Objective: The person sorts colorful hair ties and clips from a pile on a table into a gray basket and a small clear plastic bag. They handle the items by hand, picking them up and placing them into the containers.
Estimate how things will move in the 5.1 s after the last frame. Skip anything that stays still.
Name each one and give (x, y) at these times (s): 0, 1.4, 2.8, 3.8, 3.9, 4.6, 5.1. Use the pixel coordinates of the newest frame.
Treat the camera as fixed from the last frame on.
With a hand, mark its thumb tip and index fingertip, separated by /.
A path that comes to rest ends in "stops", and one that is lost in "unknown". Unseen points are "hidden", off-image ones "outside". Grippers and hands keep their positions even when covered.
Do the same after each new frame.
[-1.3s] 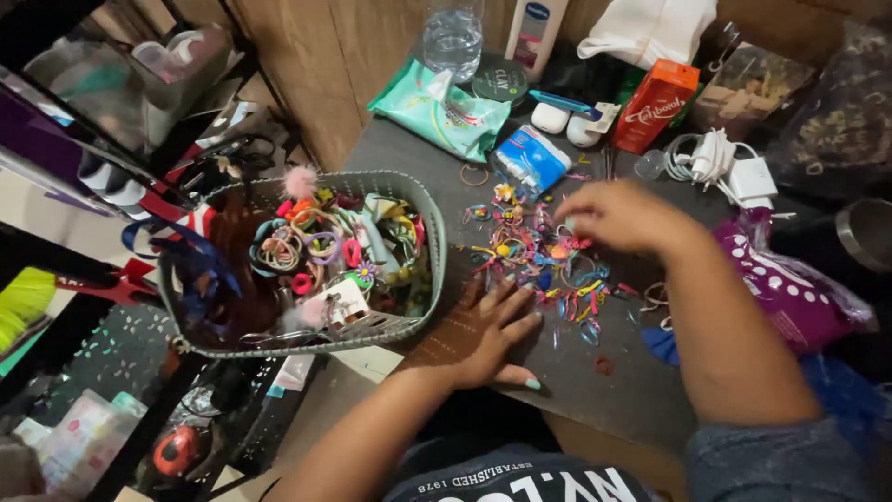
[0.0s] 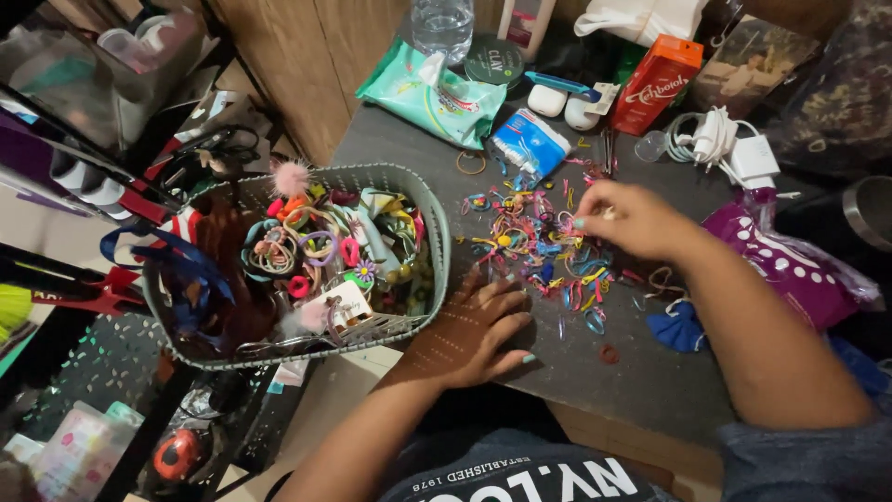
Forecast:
small pale pink hair clip: hidden hidden hidden (563, 309) (567, 307) (278, 291) hidden
left hand: (529, 357)/(530, 317) (525, 354)/(528, 318) (522, 351)/(527, 318) (434, 419)/(452, 393) (309, 381)/(319, 352) (317, 372)/(251, 302) (435, 417)/(430, 373)
right hand: (579, 228)/(578, 218) (551, 216)/(548, 205) (576, 220)/(574, 217) (563, 316)/(568, 305) (564, 312)/(568, 306) (292, 297)/(285, 283) (598, 276)/(588, 238)

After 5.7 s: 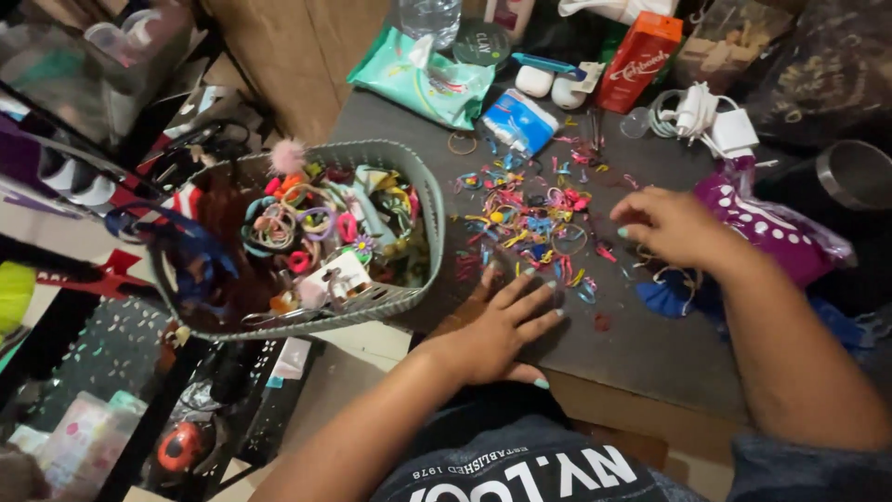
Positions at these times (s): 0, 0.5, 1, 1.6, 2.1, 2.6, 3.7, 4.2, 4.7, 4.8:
thick pink hair tie: (576, 202) (576, 202) (576, 202) (576, 202) (576, 202) (598, 196) (573, 211) (576, 213) (604, 230) (626, 255)
blue drawstring pouch: (666, 294) (681, 294) (696, 324) (685, 309) stops
left hand: (541, 382)/(562, 314) (542, 365)/(548, 294) (540, 366)/(542, 299) (539, 362)/(540, 305) (524, 356)/(522, 292) (557, 341)/(560, 283) (575, 222)/(570, 220) (577, 216)/(579, 205) (604, 231)/(601, 226) (619, 251)/(619, 248)
right hand: (630, 231)/(613, 220) (683, 261)/(658, 253) (646, 265)/(642, 257) (624, 232)/(625, 231) (610, 212)/(604, 194) (607, 195)/(594, 185) (584, 204)/(581, 196) (589, 217)/(590, 197) (617, 234)/(595, 205) (607, 223)/(591, 206)

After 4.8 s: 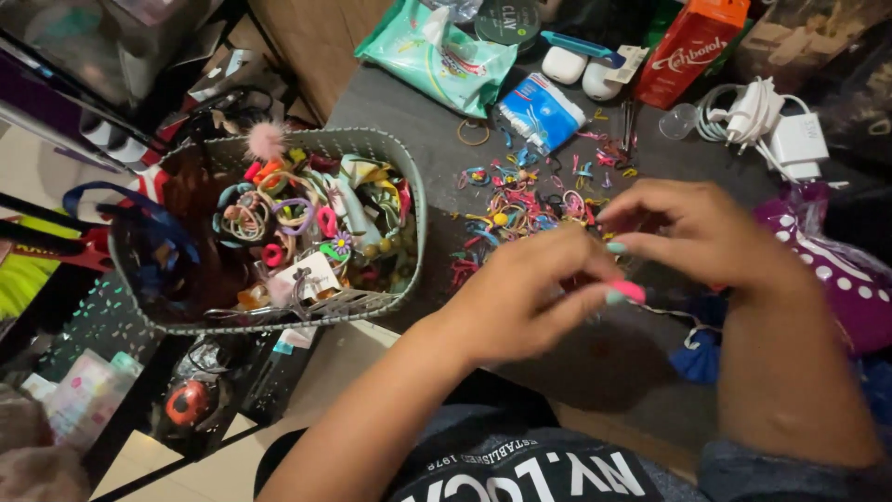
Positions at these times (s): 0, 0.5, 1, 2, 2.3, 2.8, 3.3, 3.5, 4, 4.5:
thick pink hair tie: (627, 291) (366, 249) hidden hidden hidden hidden (271, 260) stops
yellow hair tie with charm: (500, 219) (500, 219) (522, 206) (573, 176) (471, 217) (303, 245) stops
pile of small colorful elastics: (523, 213) (523, 213) (523, 213) (523, 213) (523, 213) (523, 213) (523, 213) (523, 213) (512, 237) (548, 233)
left hand: (613, 293)/(615, 288) (324, 246)/(366, 228) (305, 263)/(321, 255) (277, 251)/(296, 240) (291, 253)/(308, 245) (248, 249)/(258, 243) (502, 383)/(489, 377) (529, 390)/(541, 326) (532, 373)/(534, 285) (509, 391)/(522, 325)
right hand: (618, 245)/(603, 221) (588, 262)/(568, 258) (506, 229)/(513, 224) (580, 178)/(564, 152) (477, 219)/(459, 193) (314, 214)/(270, 186) (552, 240)/(537, 198) (544, 212)/(539, 199) (545, 208)/(542, 209) (594, 236)/(591, 229)

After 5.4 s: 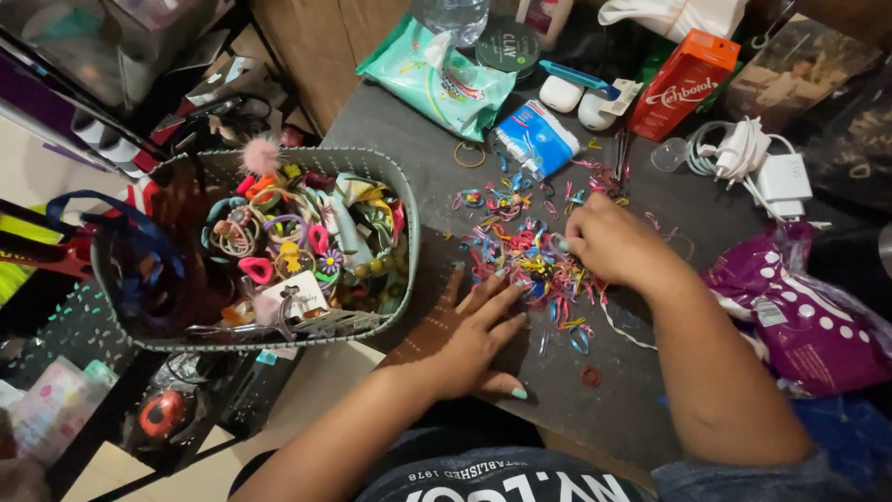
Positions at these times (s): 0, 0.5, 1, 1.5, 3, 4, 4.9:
pile of small colorful elastics: (530, 259) (530, 259) (530, 259) (530, 259) (530, 248) (527, 263) (521, 279)
left hand: (521, 394)/(520, 318) (536, 362)/(540, 276) (527, 367)/(534, 293) (518, 370)/(527, 303) (519, 367)/(532, 304) (517, 368)/(513, 322) (543, 258)/(557, 207)
right hand: (569, 250)/(577, 246) (660, 203)/(635, 203) (657, 198)/(631, 188) (538, 155)/(563, 122) (607, 236)/(563, 192) (521, 225)/(532, 223) (582, 227)/(587, 203)

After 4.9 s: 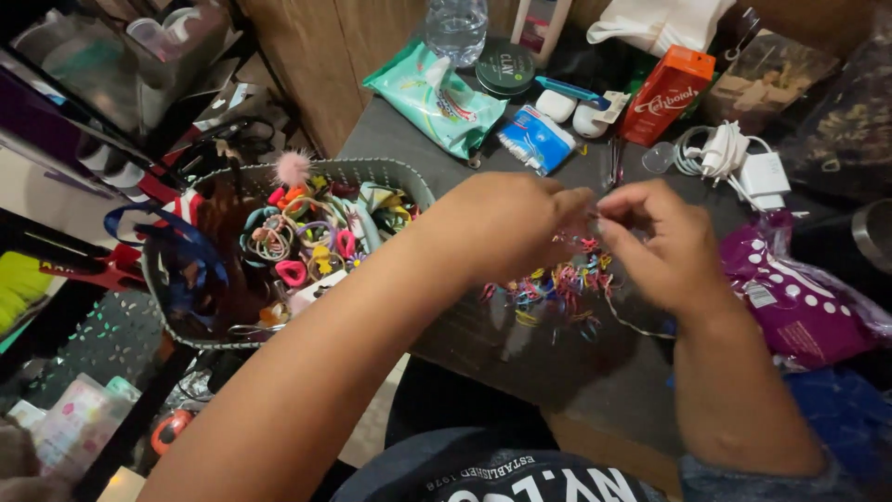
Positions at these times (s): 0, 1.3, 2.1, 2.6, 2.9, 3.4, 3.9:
gray plastic basket: (290, 251) (290, 251) (324, 253) (427, 201) (437, 210) (368, 239) (368, 239)
left hand: (566, 254)/(576, 207) (298, 222)/(284, 252) (210, 328)/(141, 253) (322, 345)/(250, 248) (174, 437)/(139, 313) unknown
right hand: (597, 226)/(601, 204) (587, 254)/(579, 240) (447, 216)/(426, 164) (495, 137)/(469, 107) (470, 117)/(469, 76) (47, 157)/(64, 117) outside

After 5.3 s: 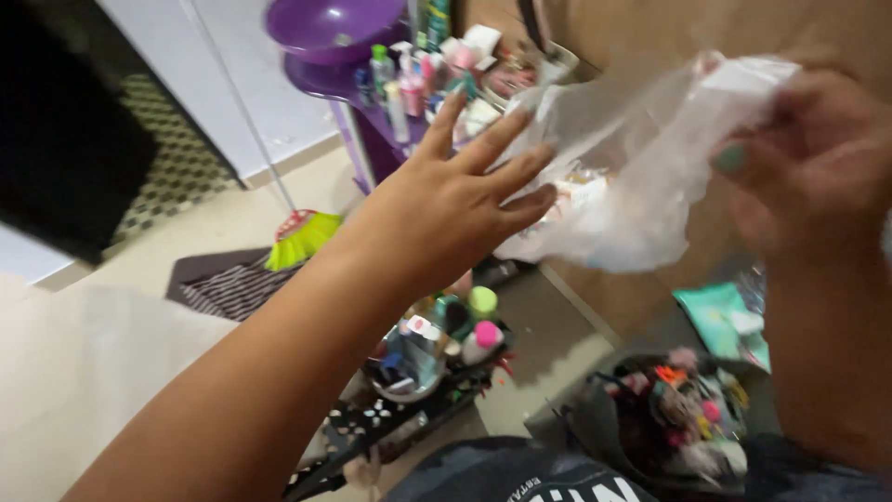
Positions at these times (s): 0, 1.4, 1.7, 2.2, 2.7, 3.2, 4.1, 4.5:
translucent white plastic bag: (634, 181) (683, 385) (705, 379) (691, 352) (614, 348) (645, 433) outside outside
small clear bag with white label: hidden hidden (789, 359) outside outside outside stops
left hand: (490, 220)/(551, 195) (647, 354)/(646, 348) (658, 341)/(657, 332) (655, 320)/(642, 327) (614, 358)/(598, 364) outside outside outside
right hand: (730, 154)/(748, 93) (747, 374)/(750, 367) (784, 373)/(798, 331) outside outside outside outside outside

